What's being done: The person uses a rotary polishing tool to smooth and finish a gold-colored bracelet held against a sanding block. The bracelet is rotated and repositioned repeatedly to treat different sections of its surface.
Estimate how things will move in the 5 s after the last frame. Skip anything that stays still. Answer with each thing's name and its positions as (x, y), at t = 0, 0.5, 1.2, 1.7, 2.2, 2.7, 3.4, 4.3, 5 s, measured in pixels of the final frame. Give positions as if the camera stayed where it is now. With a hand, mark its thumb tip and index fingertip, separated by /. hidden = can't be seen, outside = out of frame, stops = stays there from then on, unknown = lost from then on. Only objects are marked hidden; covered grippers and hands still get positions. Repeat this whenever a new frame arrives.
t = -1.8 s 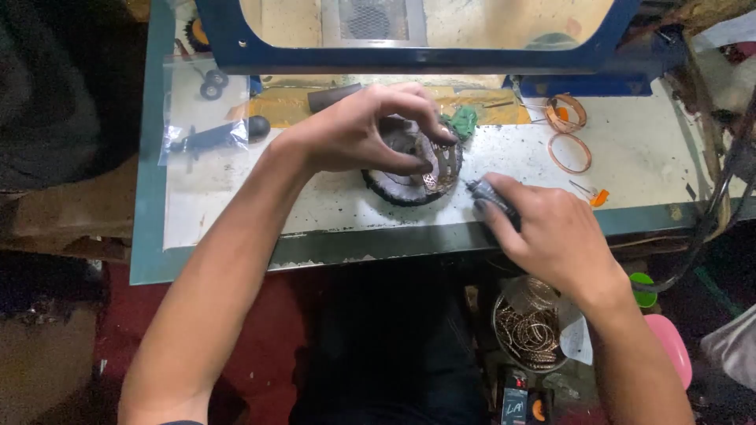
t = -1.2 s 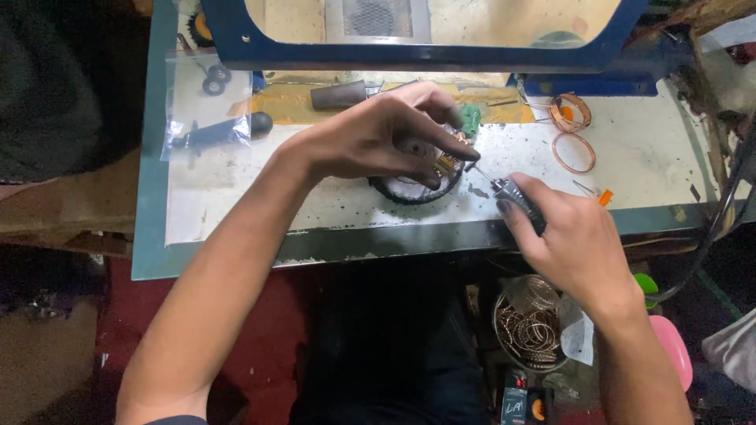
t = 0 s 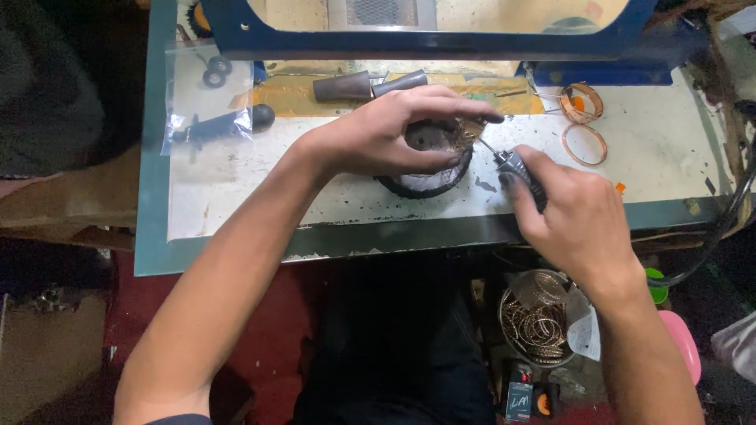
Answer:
rotary polishing handpiece: (520, 175) (505, 181) (505, 181) (498, 184) (500, 181) (513, 177) (498, 179) (500, 176) (519, 168)
wide lattice gold bracelet: (465, 137) (468, 136) (465, 136) (463, 143) (459, 153) (461, 131) (456, 143) (455, 146) (460, 139)
left hand: (458, 157)/(501, 113) (459, 155)/(504, 106) (459, 150)/(483, 113) (468, 144)/(481, 115) (473, 136)/(487, 136) (455, 155)/(491, 113) (455, 155)/(474, 116) (455, 150)/(484, 122) (463, 142)/(486, 108)
right hand: (514, 183)/(518, 152) (500, 187)/(495, 154) (499, 188)/(493, 154) (493, 195)/(487, 155) (494, 191)/(490, 152) (507, 185)/(505, 154) (489, 188)/(484, 153) (494, 184)/(492, 148) (510, 172)/(512, 144)

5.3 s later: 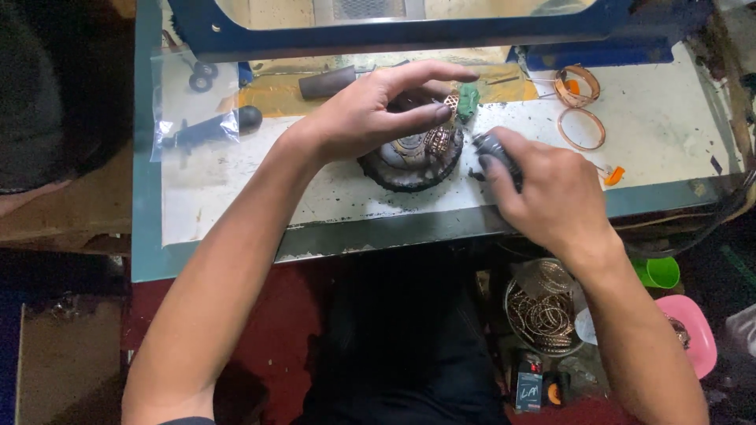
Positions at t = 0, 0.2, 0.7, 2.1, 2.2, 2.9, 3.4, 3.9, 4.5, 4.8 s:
rotary polishing handpiece: (499, 157) (487, 158) (486, 162) (544, 168) (544, 167) (547, 169) (594, 165) (556, 150) (521, 230) (529, 138)
wide lattice gold bracelet: (442, 125) (443, 126) (443, 128) (322, 162) (314, 173) stops
thin gold bangle: (581, 129) (581, 129) (581, 129) (581, 129) (581, 129) (581, 129) (581, 129) (529, 131) (452, 206) (432, 146)
left hand: (448, 116)/(475, 79) (450, 116)/(470, 97) (449, 121)/(470, 99) (333, 207)/(358, 174) (338, 217)/(353, 179) (363, 256)/(360, 232) (305, 207)/(318, 195) (342, 233)/(343, 215) (460, 233)/(458, 174) (439, 181)/(448, 111)
right hand: (491, 161)/(492, 141) (483, 169)/(496, 158) (483, 176)/(493, 155) (535, 169)/(529, 147) (534, 169)/(528, 148) (540, 170)/(533, 146) (568, 161)/(577, 172) (539, 156)/(540, 172) (494, 252)/(488, 216) (529, 139)/(530, 115)

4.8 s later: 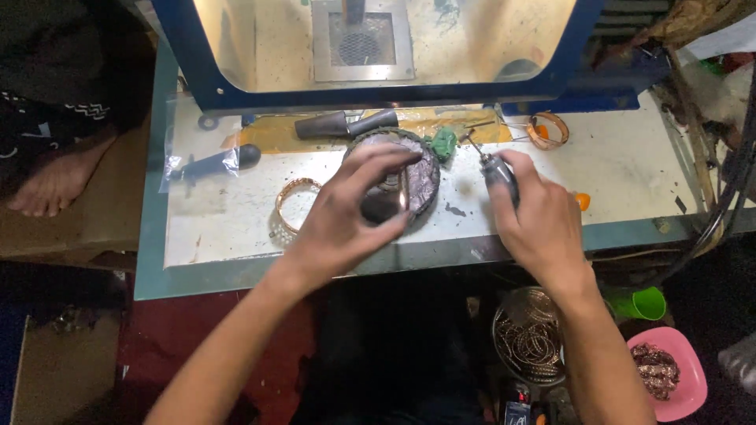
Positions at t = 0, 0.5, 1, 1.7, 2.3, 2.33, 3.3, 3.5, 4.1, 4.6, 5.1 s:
rotary polishing handpiece: (500, 178) (479, 173) (488, 173) (471, 189) (471, 191) (470, 191) (557, 205) (569, 209) (584, 213) (579, 215) (572, 214)
thin gold bangle: (403, 189) (415, 158) (409, 172) (413, 162) (418, 163) (418, 163) (444, 200) (449, 196) (464, 186) stops
gold bracelet with wide face: (547, 130) (547, 130) (547, 130) (547, 130) (547, 130) (547, 130) (547, 130) (547, 130) (545, 131) (502, 143) (466, 141)
orange buffing wheel bit: (541, 131) (541, 131) (541, 131) (541, 131) (541, 131) (541, 131) (541, 131) (541, 131) hidden hidden (464, 163)
left hand: (412, 217)/(418, 158) (413, 182)/(436, 137) (408, 195)/(432, 151) (404, 176)/(424, 140) (414, 180)/(431, 141) (414, 181)/(431, 142) (453, 219)/(484, 198) (466, 230)/(501, 212) (532, 125)/(543, 114) (478, 158)/(481, 158) (452, 175)/(450, 177)
right hand: (498, 180)/(501, 157) (477, 180)/(480, 152) (486, 180)/(487, 151) (464, 190)/(465, 172) (463, 192)/(464, 174) (464, 193)/(465, 174) (559, 187)/(539, 193) (571, 185)/(548, 187) (598, 189)/(565, 189) (594, 193)/(561, 191) (583, 195)/(554, 192)

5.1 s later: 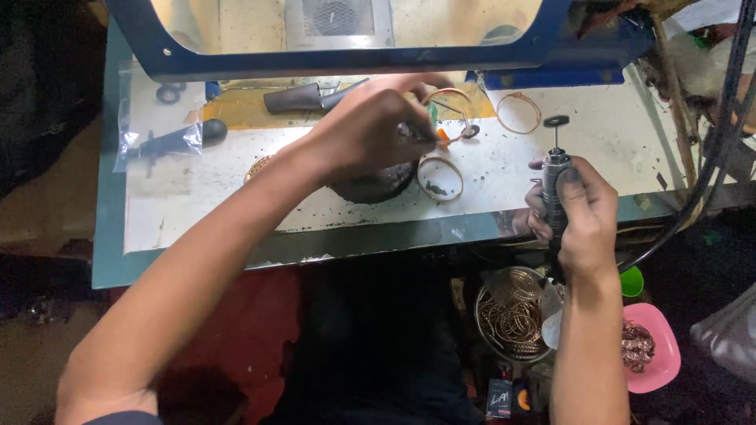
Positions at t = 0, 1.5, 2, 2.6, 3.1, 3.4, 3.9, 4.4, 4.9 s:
rotary polishing handpiece: (554, 191) (486, 199) (479, 179) (435, 188) stops
gold bracelet with wide face: (445, 114) (372, 142) (387, 144) (390, 143) (390, 144) (390, 145) (391, 146) (390, 147) (386, 150)
orange buffing wheel bit: (443, 138) (437, 120) stops
left hand: (431, 152)/(429, 154) (356, 171)/(400, 105) (375, 173)/(409, 125) (383, 175)/(397, 132) (384, 172)/(396, 133) (382, 173)/(401, 130) (383, 174)/(405, 130) (382, 174)/(408, 129) (378, 176)/(401, 134)
right hand: (565, 171)/(536, 169) (451, 218)/(456, 180) (464, 184)/(479, 154) (427, 199)/(434, 162) (428, 196)/(437, 156) (426, 200)/(432, 165) stops

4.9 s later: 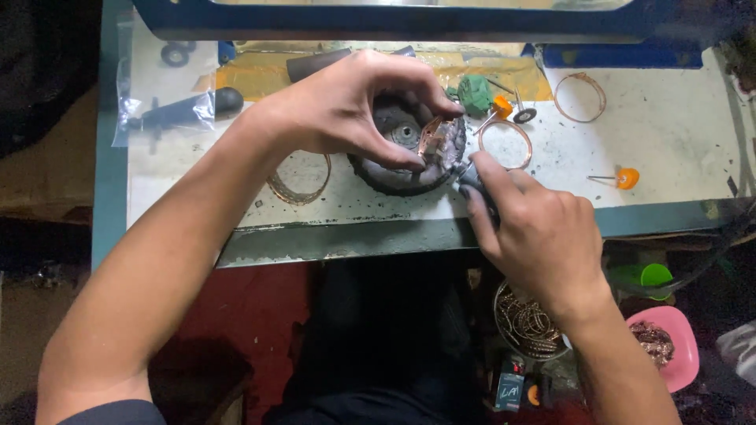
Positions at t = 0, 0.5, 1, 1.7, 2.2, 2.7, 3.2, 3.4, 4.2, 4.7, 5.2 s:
right hand: (468, 197)/(477, 154) (473, 194)/(487, 146) (476, 193)/(489, 145) (479, 194)/(476, 154) (483, 189)/(482, 143) (476, 196)/(476, 154) (473, 191)/(477, 145) (467, 195)/(470, 150) (470, 195)/(470, 154) (471, 189)/(474, 145) (463, 198)/(471, 158)

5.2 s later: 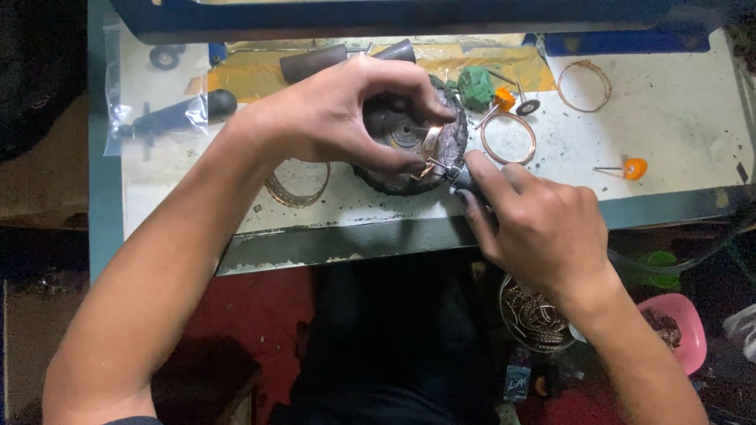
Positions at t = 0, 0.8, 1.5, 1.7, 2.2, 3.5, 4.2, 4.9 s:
rotary polishing handpiece: (468, 184) (471, 181) (469, 190) (471, 183) (477, 186) (479, 191) stops
right hand: (466, 196)/(473, 156) (468, 193)/(478, 158) (465, 201)/(473, 164) (464, 197)/(475, 156) (476, 201)/(485, 162) (478, 207)/(480, 162) (473, 208)/(474, 163) (480, 210)/(480, 169)

